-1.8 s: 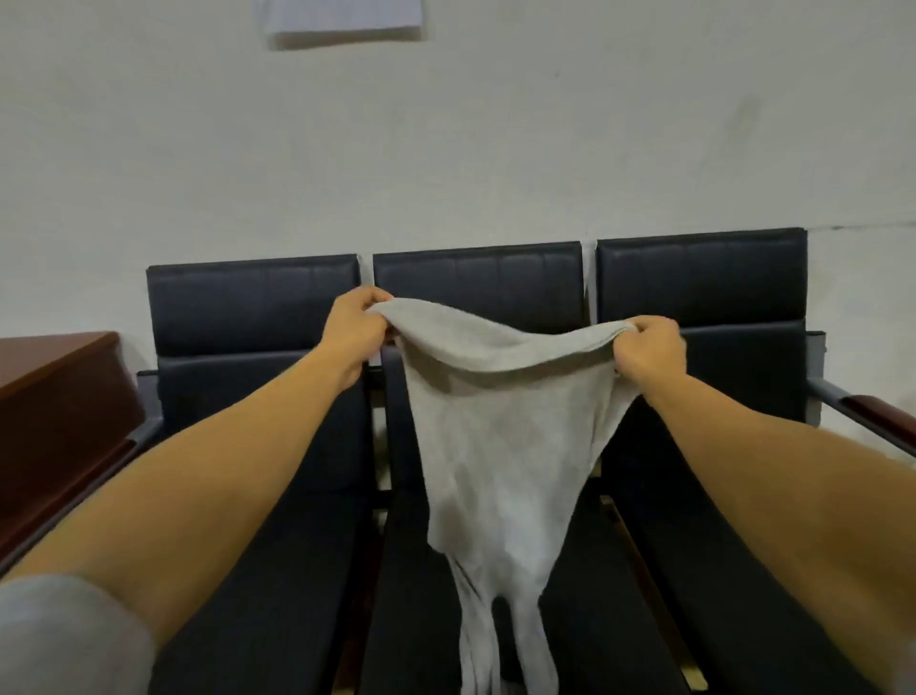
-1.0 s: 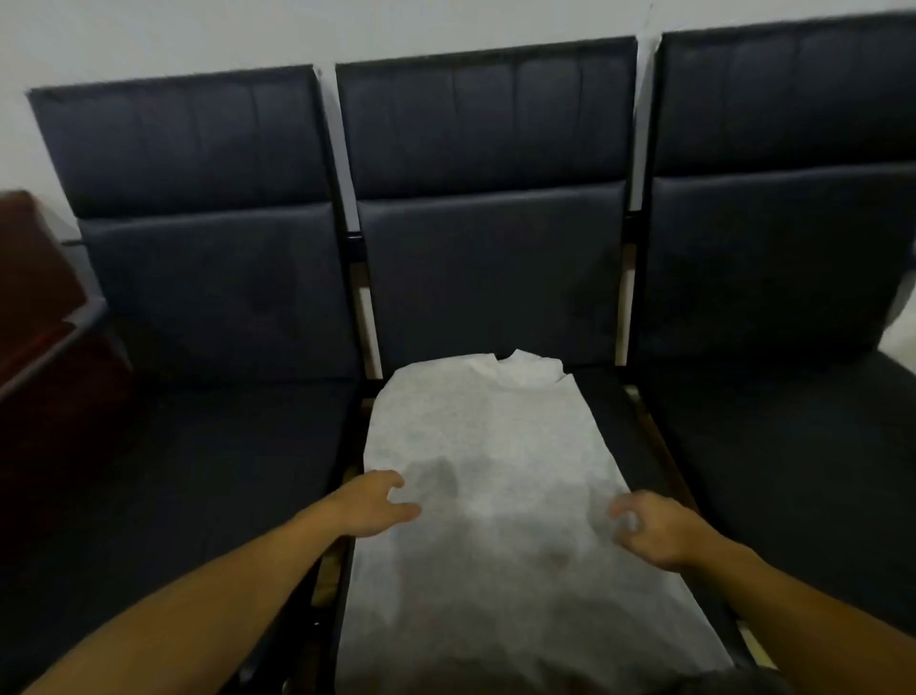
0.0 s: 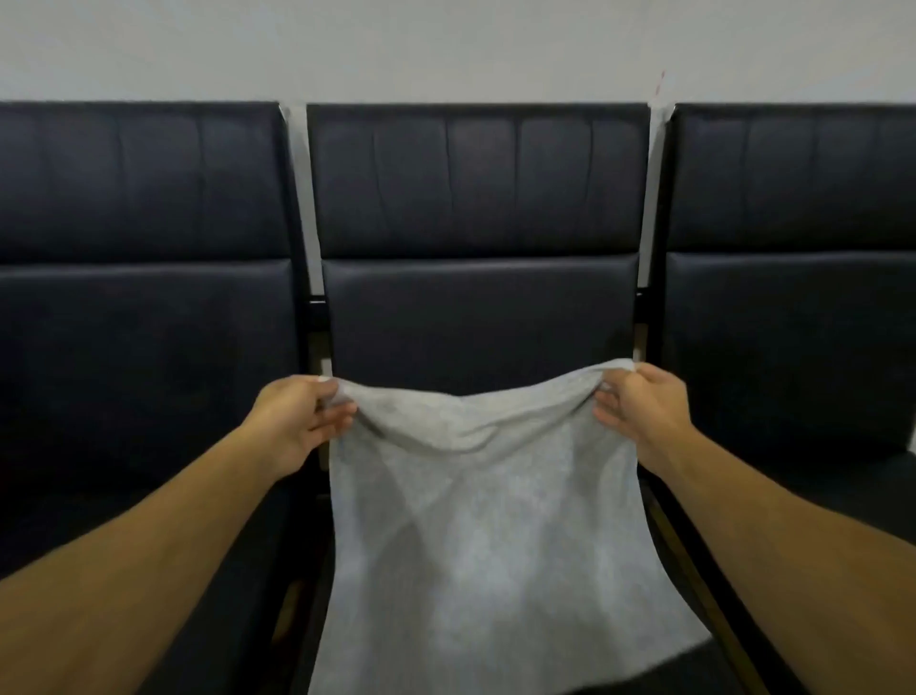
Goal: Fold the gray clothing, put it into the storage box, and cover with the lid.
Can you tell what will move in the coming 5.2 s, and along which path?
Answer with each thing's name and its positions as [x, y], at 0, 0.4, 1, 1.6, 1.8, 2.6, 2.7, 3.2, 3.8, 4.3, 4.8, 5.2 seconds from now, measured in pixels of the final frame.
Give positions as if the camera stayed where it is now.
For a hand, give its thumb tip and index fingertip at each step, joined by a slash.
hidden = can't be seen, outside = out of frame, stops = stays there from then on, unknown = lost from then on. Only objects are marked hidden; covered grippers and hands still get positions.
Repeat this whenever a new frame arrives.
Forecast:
gray garment: [487, 530] [521, 499] [505, 620] [545, 615] [540, 607] [517, 641] [519, 645] [497, 684] [482, 643] [469, 636] [488, 602] [485, 599]
left hand: [336, 387]/[340, 385] [287, 479]/[293, 476] outside outside outside/[461, 664] outside/[356, 654] outside outside [393, 636]/[375, 563] [321, 599]/[312, 608] [424, 659]/[423, 587] outside/[478, 605]
right hand: [607, 379]/[604, 373] [738, 543]/[728, 525] outside outside outside outside outside outside [608, 630]/[605, 580] [605, 609]/[604, 561] [597, 618]/[646, 594] [604, 602]/[626, 546]

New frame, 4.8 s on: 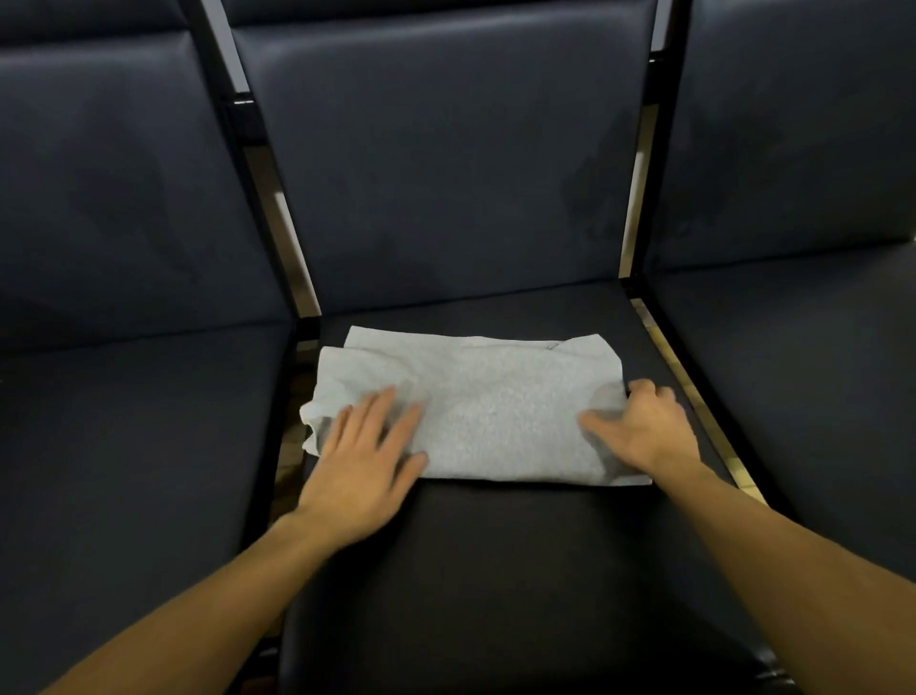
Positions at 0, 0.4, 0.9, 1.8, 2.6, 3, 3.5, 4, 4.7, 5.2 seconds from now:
gray garment: [479, 408] [477, 405] [419, 411] [401, 417] [389, 417] [442, 361] [485, 301] [510, 277] hidden hidden
left hand: [422, 456]/[415, 401] [498, 491]/[470, 411] [492, 516]/[468, 489] [343, 415]/[333, 378] [347, 424]/[353, 379] [419, 361]/[427, 311] [469, 285]/[471, 236] [487, 266]/[496, 219] unknown
right hand: [584, 412]/[631, 390] [591, 397]/[615, 348] [496, 371]/[462, 343] [459, 435]/[446, 394] [452, 412]/[464, 369] [499, 373]/[494, 323] [498, 293]/[518, 281] [552, 276]/[559, 237] unknown

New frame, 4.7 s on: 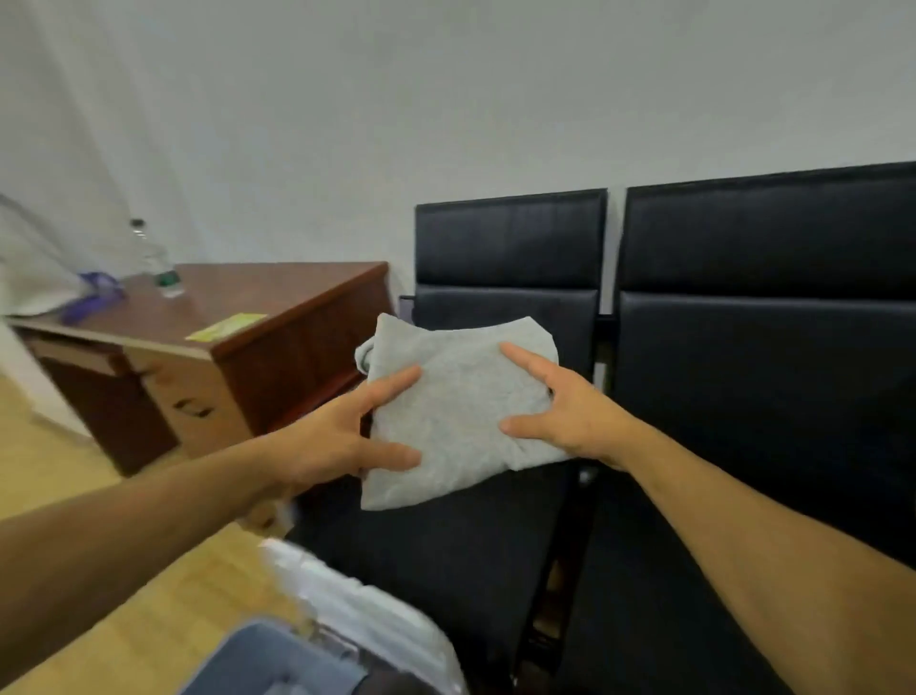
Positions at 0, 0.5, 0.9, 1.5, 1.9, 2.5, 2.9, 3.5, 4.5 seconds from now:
gray garment: [458, 408] outside outside outside outside hidden hidden hidden hidden
white plastic lid: [369, 619] [369, 619] [369, 619] [369, 619] [394, 626] outside outside outside outside
left hand: [420, 452]/[422, 360] outside outside outside outside outside outside outside outside
right hand: [498, 425]/[498, 344] outside/[61, 576] outside outside/[226, 694] [260, 593]/[247, 547] outside outside outside outside

